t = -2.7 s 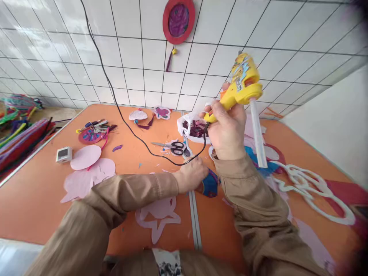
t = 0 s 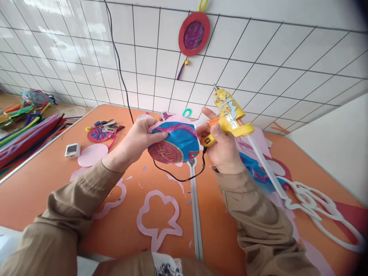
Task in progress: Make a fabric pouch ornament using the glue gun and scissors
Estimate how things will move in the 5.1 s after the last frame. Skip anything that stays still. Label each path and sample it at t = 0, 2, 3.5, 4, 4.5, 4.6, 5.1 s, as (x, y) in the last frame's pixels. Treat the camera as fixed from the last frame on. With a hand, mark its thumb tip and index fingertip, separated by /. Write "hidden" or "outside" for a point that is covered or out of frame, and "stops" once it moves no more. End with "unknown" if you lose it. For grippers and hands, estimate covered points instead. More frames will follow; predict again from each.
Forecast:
yellow hot glue gun: (228, 113) (212, 118) (202, 124) (202, 123) (201, 123) (204, 121) (201, 123)
blue patterned fabric piece: (174, 143) (175, 145) (178, 145) (175, 143) (171, 140) (171, 140) (177, 150)
pink felt backing with green loop: (174, 125) (166, 134) (178, 158) (167, 145) (169, 141) (168, 140) (174, 144)
left hand: (173, 136)/(163, 132) (173, 141)/(170, 138) (167, 150)/(176, 149) (161, 139)/(168, 136) (169, 137)/(165, 140) (169, 136)/(166, 137) (178, 143)/(174, 141)
right hand: (211, 121)/(203, 110) (194, 126)/(196, 128) (183, 133)/(185, 124) (186, 134)/(189, 125) (187, 135)/(186, 127) (190, 132)/(191, 125) (186, 137)/(188, 133)

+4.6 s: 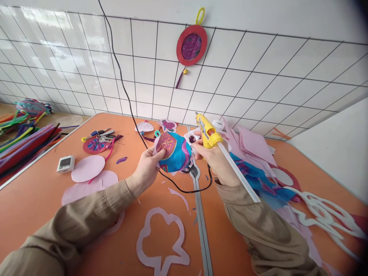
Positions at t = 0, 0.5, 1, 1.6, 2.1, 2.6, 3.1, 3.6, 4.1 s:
yellow hot glue gun: (207, 132) (204, 134) (198, 137) (193, 140) (193, 139) (188, 140) (194, 136) (200, 134) (195, 149)
blue patterned fabric piece: (173, 152) (179, 164) (176, 166) (174, 163) (172, 165) (168, 160) (173, 156) (176, 155) (175, 162)
pink felt backing with green loop: (169, 150) (175, 155) (175, 157) (174, 154) (174, 152) (169, 148) (168, 150) (168, 145) (165, 150)
left hand: (171, 149)/(167, 149) (181, 157)/(176, 153) (177, 149)/(173, 157) (172, 150)/(170, 152) (172, 153)/(166, 155) (168, 144)/(161, 152) (168, 141)/(163, 150) (166, 139)/(160, 149) (166, 144)/(159, 149)
right hand: (193, 143)/(193, 135) (189, 148)/(190, 144) (184, 152)/(191, 150) (184, 156)/(189, 150) (185, 155)/(190, 149) (183, 155)/(185, 146) (188, 147)/(186, 140) (193, 142)/(190, 136) (185, 161)/(184, 155)

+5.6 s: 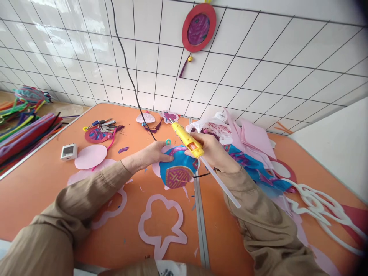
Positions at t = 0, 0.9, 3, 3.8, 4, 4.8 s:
yellow hot glue gun: (187, 140) (182, 140) (201, 125) (185, 135) (188, 132) (200, 126)
blue patterned fabric piece: (178, 169) (177, 172) (176, 154) (177, 165) (181, 161) (176, 150)
pink felt backing with green loop: (170, 164) (171, 166) (180, 152) (167, 160) (166, 157) (174, 147)
left hand: (178, 160)/(173, 154) (174, 164)/(178, 158) (178, 152)/(168, 150) (178, 152)/(171, 157) (176, 145)/(173, 151) (173, 143)/(170, 145)
right hand: (182, 151)/(181, 144) (179, 152)/(173, 140) (185, 139)/(191, 139) (184, 146)/(178, 132) (188, 144)/(186, 140) (191, 139)/(195, 138)

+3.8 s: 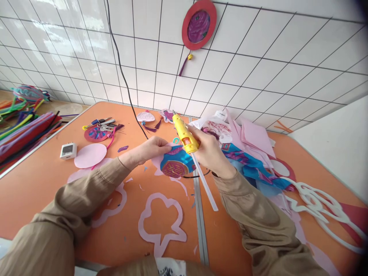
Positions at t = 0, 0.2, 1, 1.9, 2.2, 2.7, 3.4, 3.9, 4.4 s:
yellow hot glue gun: (185, 133) (187, 131) (200, 124) (193, 127) (193, 125) (190, 127) (190, 128) (188, 131) (188, 133)
blue patterned fabric piece: (177, 163) (181, 160) (175, 149) (175, 153) (172, 152) (175, 154) (175, 158) (174, 157) (174, 161)
pink felt backing with green loop: (166, 159) (166, 156) (174, 145) (174, 145) (173, 145) (177, 150) (177, 154) (176, 154) (175, 156)
left hand: (178, 151)/(171, 156) (176, 144)/(172, 150) (172, 142)/(169, 144) (174, 137)/(169, 144) (174, 136)/(168, 145) (179, 145)/(171, 148) (182, 145)/(172, 151) (179, 141)/(171, 149) (177, 148)/(170, 153)
right hand: (184, 144)/(178, 131) (188, 142)/(185, 138) (190, 137)/(194, 137) (186, 141)/(191, 141) (184, 139)/(190, 137) (184, 141)/(190, 140) (185, 143)/(190, 142) (185, 145)/(189, 144) (183, 148)/(186, 145)

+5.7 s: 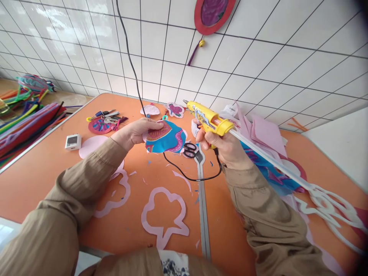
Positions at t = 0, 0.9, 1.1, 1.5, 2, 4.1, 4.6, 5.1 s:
yellow hot glue gun: (209, 120) (199, 121) (200, 121) (200, 122) (210, 118) (134, 139) stops
blue patterned fabric piece: (166, 137) (180, 155) (181, 155) (180, 154) (179, 155) (152, 124) (157, 134) (162, 145)
pink felt backing with green loop: (168, 135) (181, 152) (182, 152) (181, 151) (183, 152) (158, 122) (162, 132) (167, 143)
black-handled scissors: (186, 149) (186, 149) (186, 149) (186, 149) (186, 149) (186, 149) (190, 153) (207, 135)
left hand: (168, 125)/(164, 128) (188, 141)/(180, 147) (189, 140)/(182, 147) (184, 112)/(178, 146) (187, 141)/(179, 144) (151, 107)/(145, 113) unknown
right hand: (202, 130)/(202, 141) (186, 140)/(193, 131) (187, 141)/(196, 134) (188, 141)/(198, 137) (194, 135)/(202, 134) (199, 136)/(194, 131) (191, 150)/(184, 147) (199, 141)/(195, 130)

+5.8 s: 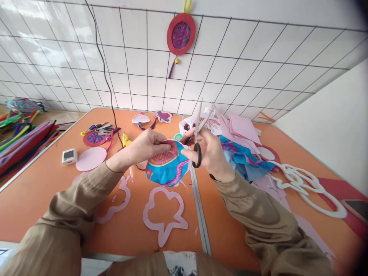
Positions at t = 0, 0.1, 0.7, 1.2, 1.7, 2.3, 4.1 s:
blue patterned fabric piece: (167, 163) (171, 168) (180, 156) (179, 158) (176, 163) (172, 154) (175, 151)
pink felt backing with green loop: (171, 159) (174, 163) (179, 150) (178, 152) (178, 159) (175, 151) (176, 149)
black-handled scissors: (197, 136) (194, 138) (205, 132) (203, 133) (193, 139) (194, 140) (198, 145)
left hand: (174, 149)/(158, 152) (178, 153)/(161, 155) (184, 155)/(172, 153) (185, 153)/(172, 155) (184, 151)/(168, 156) (176, 139)/(164, 145) (174, 146)/(170, 147)
right hand: (179, 153)/(187, 139) (177, 154)/(185, 142) (187, 145)/(196, 135) (186, 146)/(193, 136) (178, 151)/(186, 143) (182, 154)/(185, 143) (186, 150)/(190, 146)

